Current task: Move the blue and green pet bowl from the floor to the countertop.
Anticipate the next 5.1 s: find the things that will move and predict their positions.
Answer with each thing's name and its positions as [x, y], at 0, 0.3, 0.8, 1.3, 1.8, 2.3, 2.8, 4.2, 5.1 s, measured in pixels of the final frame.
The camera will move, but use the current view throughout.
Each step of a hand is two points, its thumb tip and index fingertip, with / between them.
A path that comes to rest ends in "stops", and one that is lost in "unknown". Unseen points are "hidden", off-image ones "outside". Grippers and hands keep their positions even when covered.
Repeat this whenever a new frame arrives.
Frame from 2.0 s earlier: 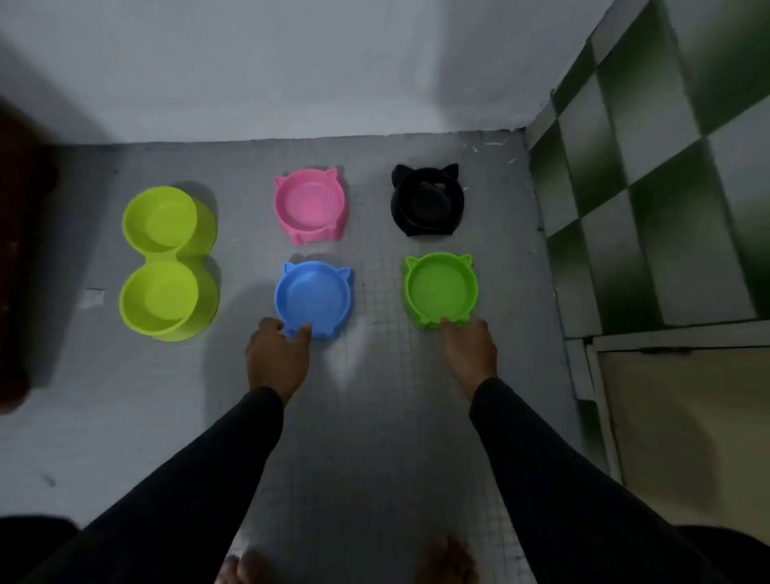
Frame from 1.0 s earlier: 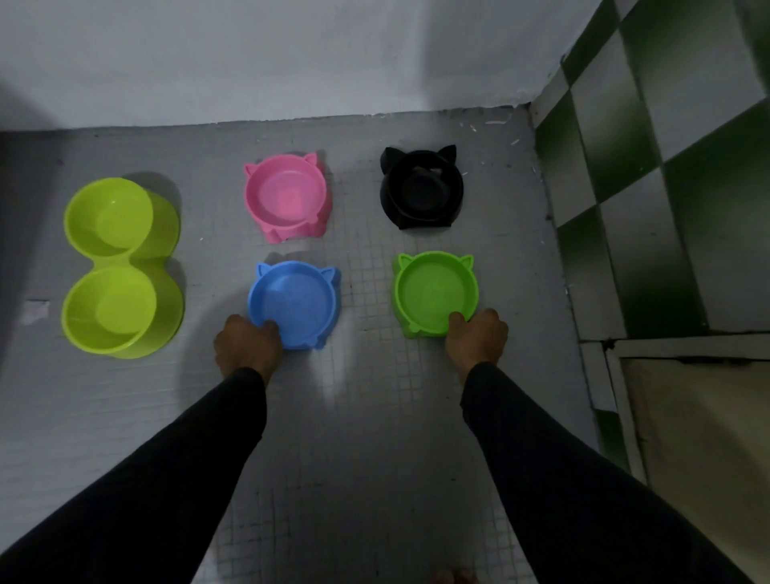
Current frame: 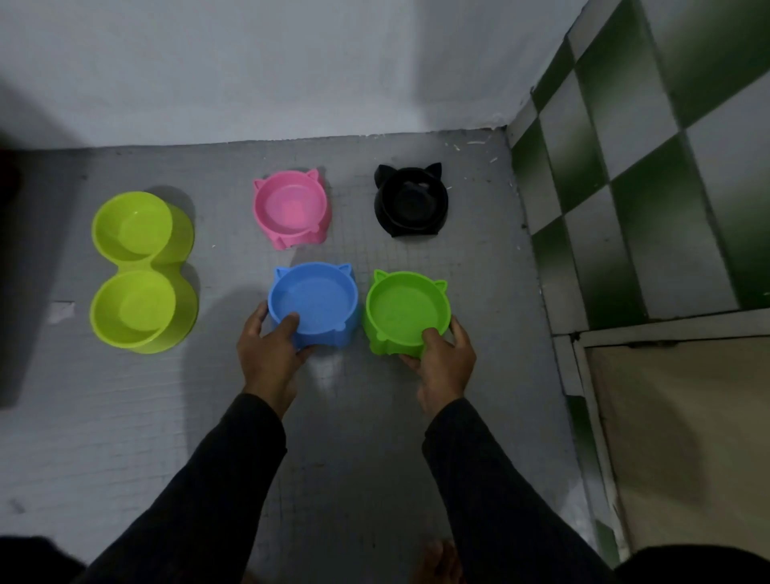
blue cat-ear pet bowl: [314, 302] [303, 305] [198, 312] hidden hidden hidden hidden hidden hidden
green cat-ear pet bowl: [407, 312] [410, 316] [491, 329] hidden hidden hidden hidden hidden hidden
left hand: [298, 315]/[273, 302] [283, 318]/[259, 301] [108, 348]/[88, 300] unknown
right hand: [421, 333]/[441, 312] [427, 339]/[453, 315] [545, 403]/[589, 329] unknown

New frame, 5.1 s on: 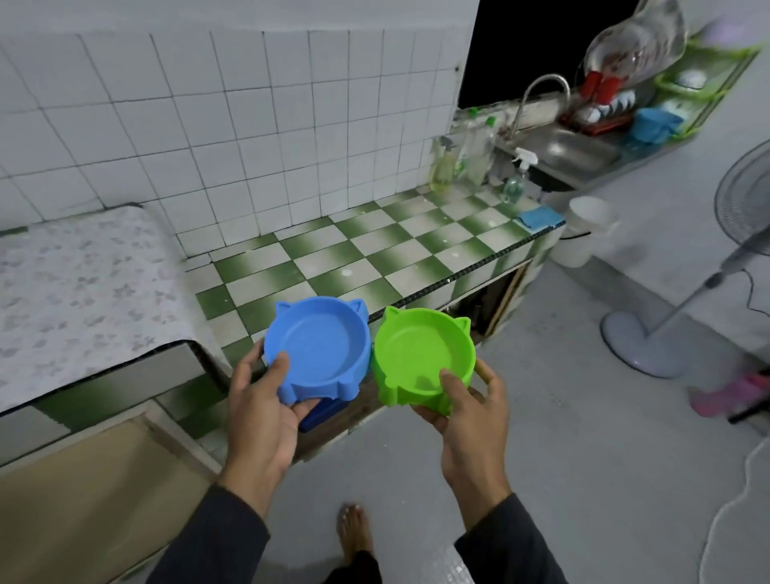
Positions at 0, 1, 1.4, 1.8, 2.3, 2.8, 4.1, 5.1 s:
blue cat-ear pet bowl: [318, 347] [358, 243] [365, 232] [358, 234] [348, 240] [347, 247] [343, 251] [345, 242]
green cat-ear pet bowl: [422, 355] [424, 237] [420, 216] [404, 219] [389, 224] [384, 231] stops
left hand: [287, 355]/[274, 337] [339, 243]/[329, 238] [352, 236]/[341, 233] [348, 236]/[335, 240] [337, 243]/[326, 243] [339, 251]/[327, 252] [334, 258]/[322, 259] [356, 238]/[336, 244]
right hand: [444, 372]/[467, 356] [439, 245]/[451, 240] [432, 221]/[440, 211] [417, 219]/[422, 212] [403, 223]/[404, 216] [397, 227]/[398, 221] [400, 233]/[396, 235] [399, 233]/[395, 221]

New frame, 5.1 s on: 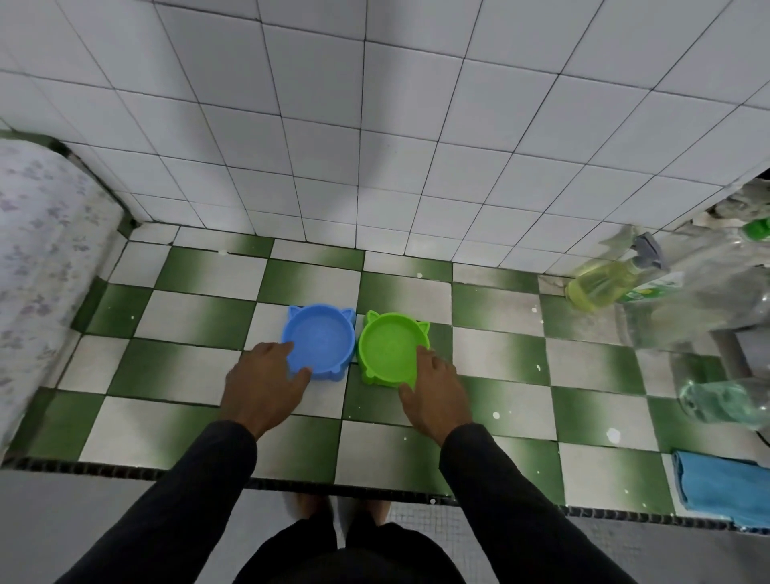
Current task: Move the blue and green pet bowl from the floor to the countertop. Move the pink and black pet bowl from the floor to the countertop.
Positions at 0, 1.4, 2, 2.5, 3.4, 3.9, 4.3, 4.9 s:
left hand: [309, 365]/[287, 344] outside outside outside outside outside outside outside
right hand: [402, 383]/[423, 348] outside outside outside outside outside outside outside

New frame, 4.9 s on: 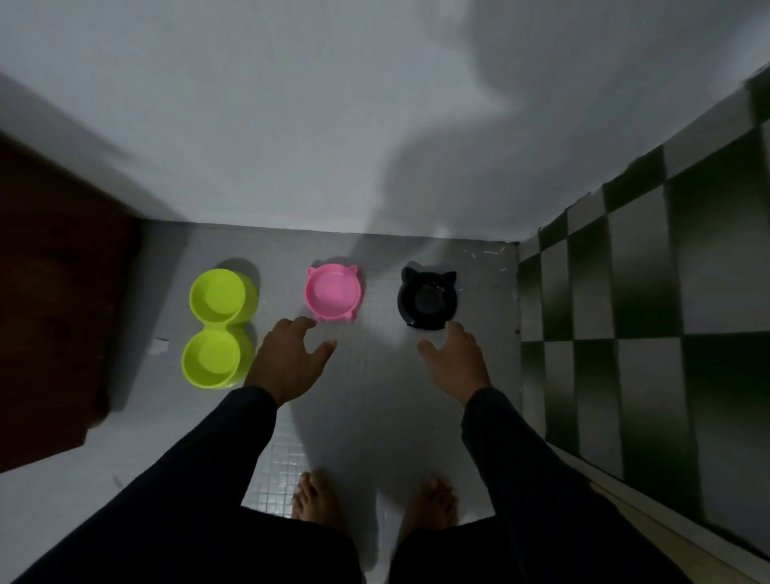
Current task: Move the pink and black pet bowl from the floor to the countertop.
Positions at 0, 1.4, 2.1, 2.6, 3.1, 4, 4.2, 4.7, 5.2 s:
pink cat-ear pet bowl: [333, 293] [333, 293] [333, 295] [339, 300] [316, 294] hidden hidden hidden hidden
black cat-ear pet bowl: [427, 299] [423, 297] [424, 298] [407, 302] [420, 300] hidden hidden hidden hidden
left hand: [333, 342]/[312, 324] [324, 302]/[312, 317] [324, 307]/[317, 312] [332, 312]/[317, 292] [304, 312]/[272, 282] unknown
right hand: [422, 339]/[449, 320] [429, 316]/[433, 324] [430, 311]/[441, 313] [416, 315]/[441, 297] [439, 322]/[476, 289] unknown

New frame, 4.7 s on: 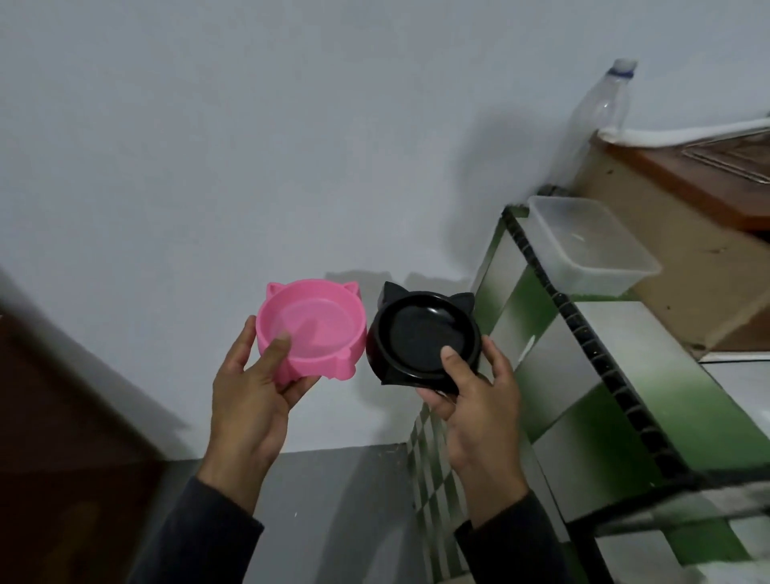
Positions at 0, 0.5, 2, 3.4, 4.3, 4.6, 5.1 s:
pink cat-ear pet bowl: [312, 328] [350, 346] hidden hidden hidden hidden hidden
black cat-ear pet bowl: [425, 337] [493, 387] hidden hidden hidden hidden hidden
left hand: [289, 337]/[260, 312] [326, 343]/[311, 307] unknown
right hand: [443, 350]/[476, 329] [521, 415]/[570, 396] unknown

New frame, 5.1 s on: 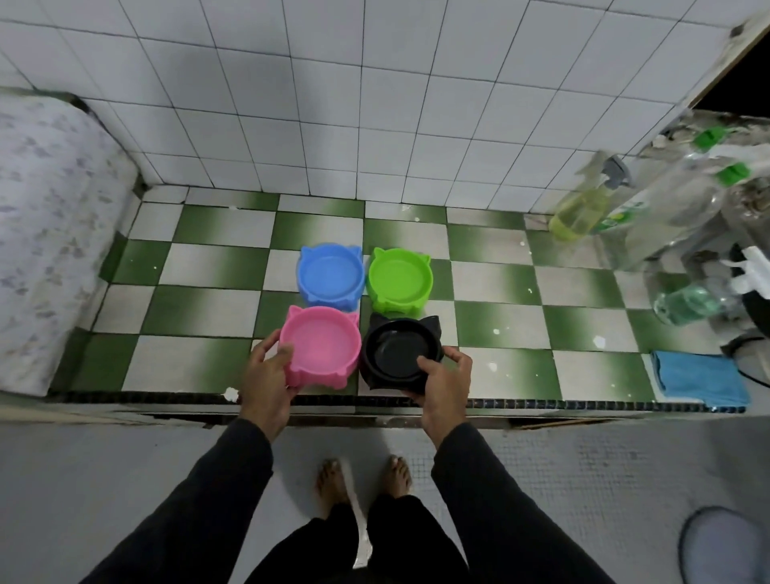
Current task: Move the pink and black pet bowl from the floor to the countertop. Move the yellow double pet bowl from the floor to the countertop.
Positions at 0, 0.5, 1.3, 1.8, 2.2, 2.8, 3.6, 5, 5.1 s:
left hand: [291, 346]/[285, 330] [297, 357]/[286, 337] [290, 354]/[288, 348] [289, 356]/[300, 348] [304, 367]/[287, 351] [330, 349]/[311, 318] [269, 283]/[222, 244] outside outside
right hand: [418, 362]/[439, 350] [411, 357]/[433, 339] [427, 348]/[433, 346] [427, 355]/[436, 345] [418, 358]/[429, 349] [416, 354]/[425, 334] [355, 272]/[360, 221] outside outside

